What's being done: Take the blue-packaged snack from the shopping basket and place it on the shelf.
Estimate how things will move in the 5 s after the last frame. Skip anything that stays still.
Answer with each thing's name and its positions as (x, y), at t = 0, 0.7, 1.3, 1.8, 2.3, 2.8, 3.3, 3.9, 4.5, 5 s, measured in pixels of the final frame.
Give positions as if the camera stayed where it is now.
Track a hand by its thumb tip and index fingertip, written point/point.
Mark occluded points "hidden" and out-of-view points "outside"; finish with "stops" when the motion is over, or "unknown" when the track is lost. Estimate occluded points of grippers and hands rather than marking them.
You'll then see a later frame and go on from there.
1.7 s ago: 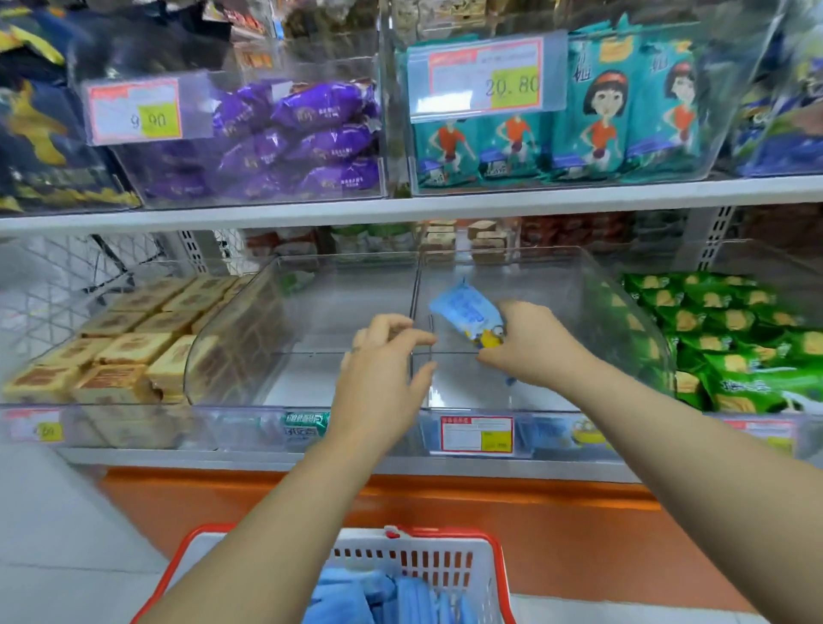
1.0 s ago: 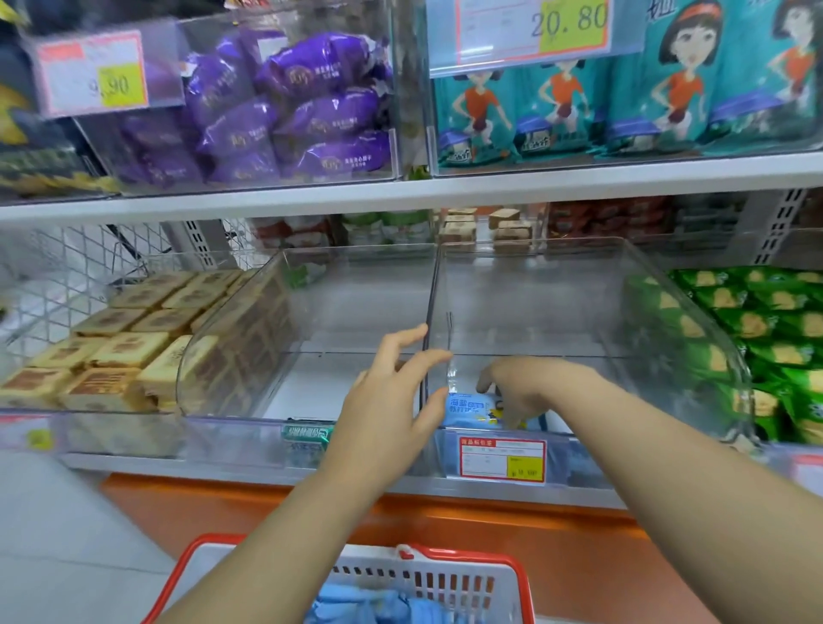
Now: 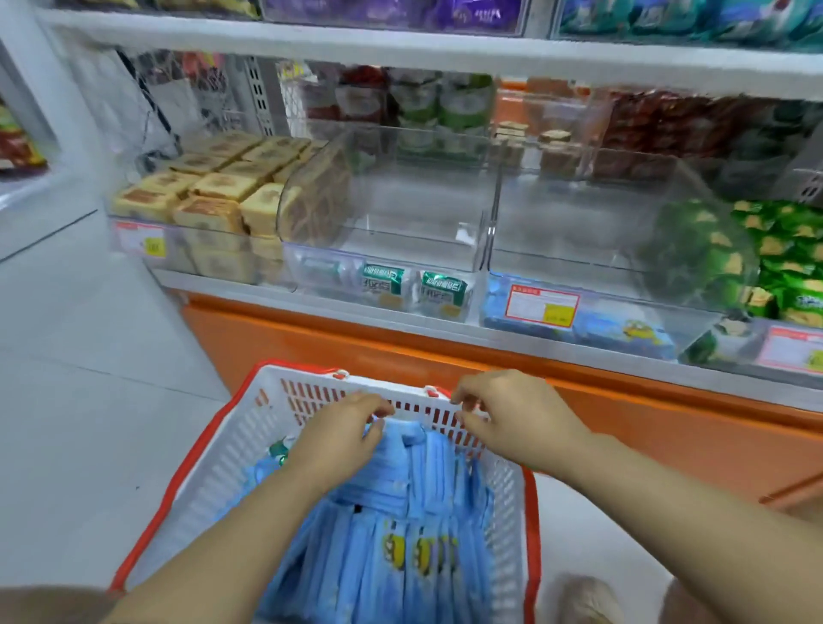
blue cartoon snack packet: hidden (383, 508) (484, 353) (640, 208) (640, 232) (623, 299) (621, 313) (628, 323) (620, 309) (620, 309)
left hand: (378, 424)/(392, 413) (364, 516)/(379, 496) (452, 355)/(467, 335) (640, 249)/(645, 241) (658, 251)/(630, 264) (612, 325)/(604, 298) (627, 318)/(624, 290) (615, 325)/(621, 315) (523, 317)/(537, 312) (383, 505)/(390, 500)
right hand: (460, 410)/(451, 401) (447, 442)/(441, 429) (489, 373)/(478, 360) (624, 268)/(634, 260) (671, 252)/(661, 235) (679, 250)/(686, 222) (671, 256)/(680, 225) (672, 254)/(678, 223) (603, 303)/(589, 291) (493, 473)/(487, 458)

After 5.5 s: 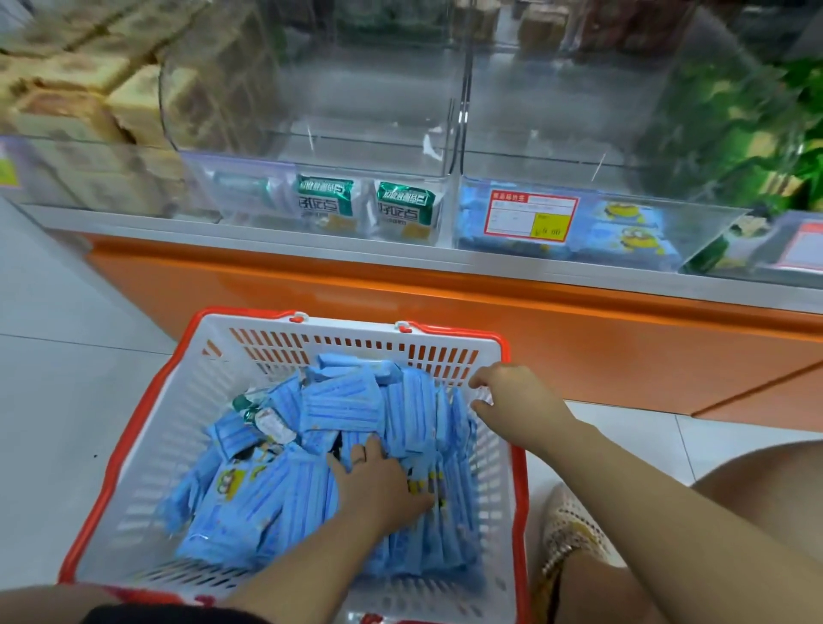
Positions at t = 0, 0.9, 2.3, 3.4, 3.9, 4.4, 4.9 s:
blue cartoon snack packet: (379, 521) (512, 269) (483, 172) (518, 168) stops
blue cartoon snack packet: hidden hidden hidden (424, 503) (424, 503) (411, 516) (411, 466)
left hand: (435, 496)/(393, 484) (511, 308)/(476, 215) (467, 73)/(478, 51) (366, 303)/(385, 291) (343, 491)/(365, 456) (340, 500)/(364, 462) (392, 417)/(395, 391)
right hand: (475, 398)/(470, 382) (522, 274)/(530, 235) (513, 172)/(506, 154) (447, 335)/(430, 328) (443, 472)/(421, 462) (435, 494)/(421, 487) (484, 409)/(452, 405)

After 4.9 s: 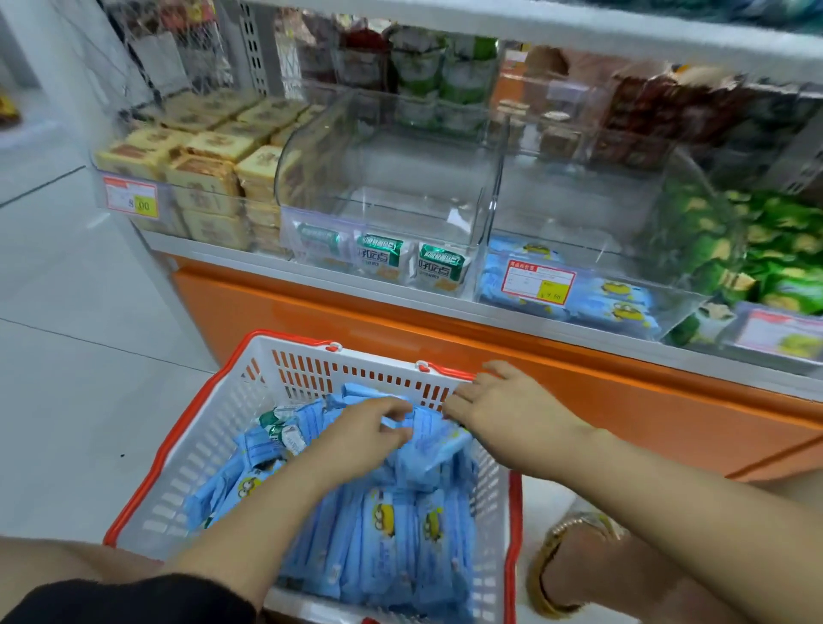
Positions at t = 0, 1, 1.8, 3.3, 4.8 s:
blue cartoon snack packet: (435, 453) (604, 182) (587, 249) (609, 247) (609, 247)
left hand: (412, 429)/(415, 409) (582, 199)/(571, 136) (542, 270)/(541, 251) (379, 389)/(390, 377) (425, 381)/(426, 364)
right hand: (493, 432)/(466, 424) (595, 225)/(602, 176) (613, 261)/(592, 246) (462, 430)/(449, 412) (442, 367)/(461, 338)

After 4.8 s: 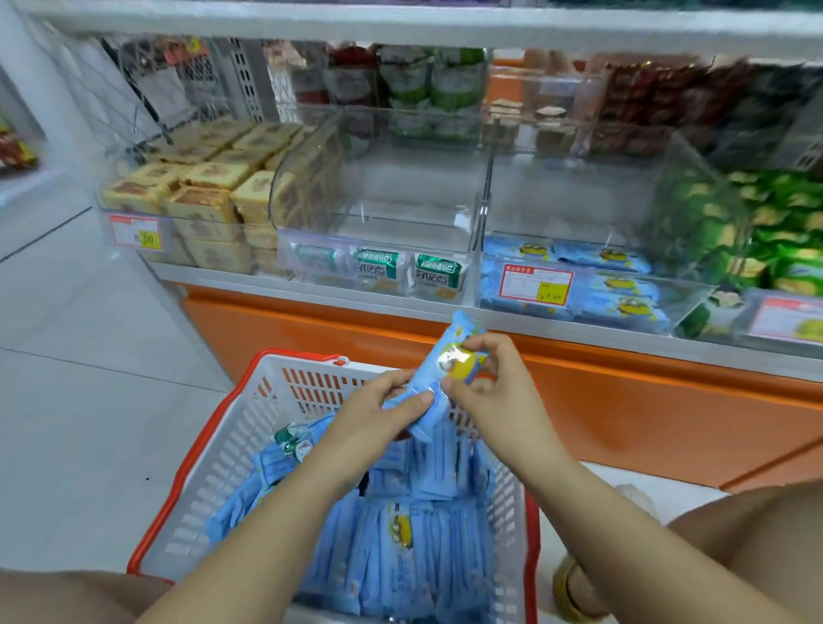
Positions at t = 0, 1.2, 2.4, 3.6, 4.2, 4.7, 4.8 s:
blue cartoon snack packet: (441, 373) (540, 194) (528, 214) stops
blue cartoon snack packet: hidden hidden hidden hidden (378, 479) (465, 405) (480, 397)
left hand: (428, 397)/(430, 380) (499, 174)/(509, 158) (496, 176)/(504, 162) (374, 467)/(392, 423) (362, 477)/(380, 463) (449, 396)/(462, 400) (466, 392)/(477, 395)
right hand: (443, 382)/(460, 352) (561, 212)/(555, 202) (529, 211)/(509, 188) (519, 432)/(505, 417) (503, 445)/(494, 427) (472, 377)/(459, 380) (476, 382)/(463, 368)

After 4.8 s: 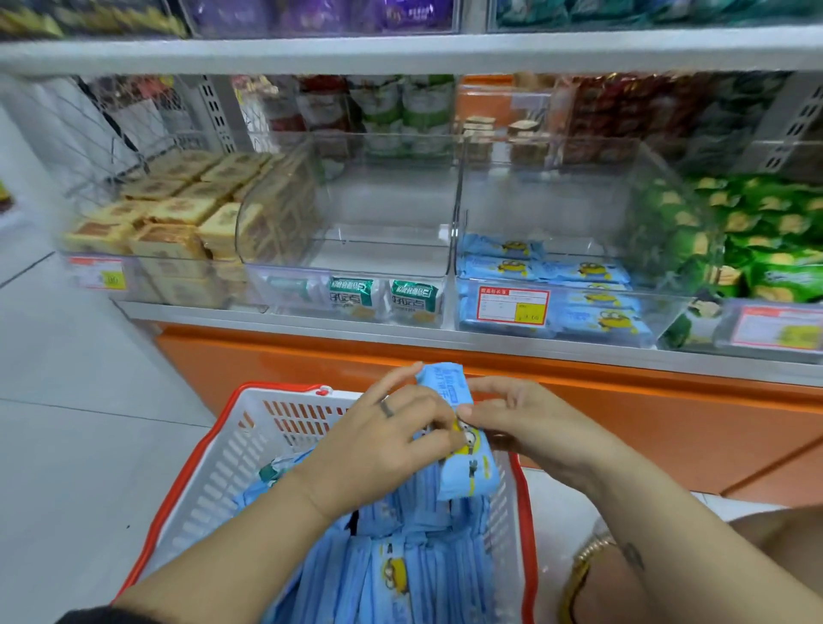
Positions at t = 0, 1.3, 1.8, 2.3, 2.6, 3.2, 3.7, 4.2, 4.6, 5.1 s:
blue cartoon snack packet: (459, 431) (563, 211) (566, 248) (561, 251) (553, 256) (566, 254) (563, 260) (573, 241) stops
left hand: (443, 427)/(456, 429) (475, 237)/(476, 201) (471, 230)/(478, 201) (478, 232)/(485, 196) (528, 258)/(533, 235) (523, 274)/(524, 250) (522, 277)/(506, 250) (541, 257)/(534, 247) (442, 365)/(453, 344) (380, 492)/(393, 445)
right hand: (454, 415)/(441, 400) (582, 229)/(572, 185) (588, 241)/(574, 225) (583, 257)/(557, 234) (537, 273)/(545, 249) (545, 274)/(558, 247) (548, 278)/(559, 251) (565, 251)/(563, 234) (507, 370)/(493, 360) (442, 514)/(421, 479)

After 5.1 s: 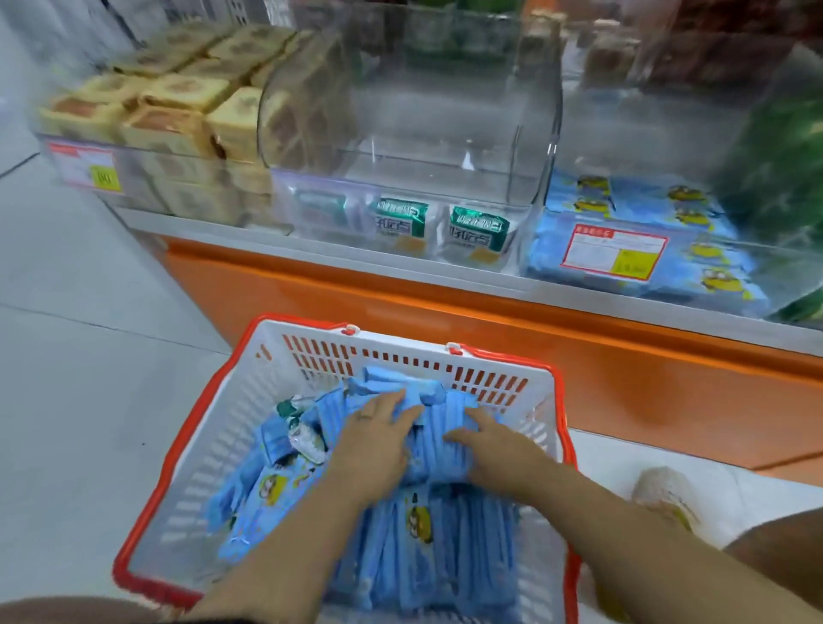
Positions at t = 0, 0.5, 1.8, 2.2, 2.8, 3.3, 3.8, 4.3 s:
blue cartoon snack packet: (458, 431) (458, 436) (636, 99) (563, 144) (550, 167) (570, 157) stops
blue cartoon snack packet: hidden hidden hidden hidden hidden hidden (432, 397) (403, 410)
left hand: (405, 446)/(419, 400) (405, 430)/(424, 404) (548, 164)/(563, 138) (540, 113)/(552, 102) (545, 115)/(566, 93) (536, 121)/(545, 109) (457, 314)/(476, 302) (401, 428)/(401, 395)
right hand: (466, 473)/(445, 436) (460, 448)/(450, 424) (622, 148)/(638, 101) (581, 161)/(569, 143) (569, 180)/(551, 166) (574, 188)/(543, 172) (530, 323)/(516, 321) (484, 384)/(468, 370)

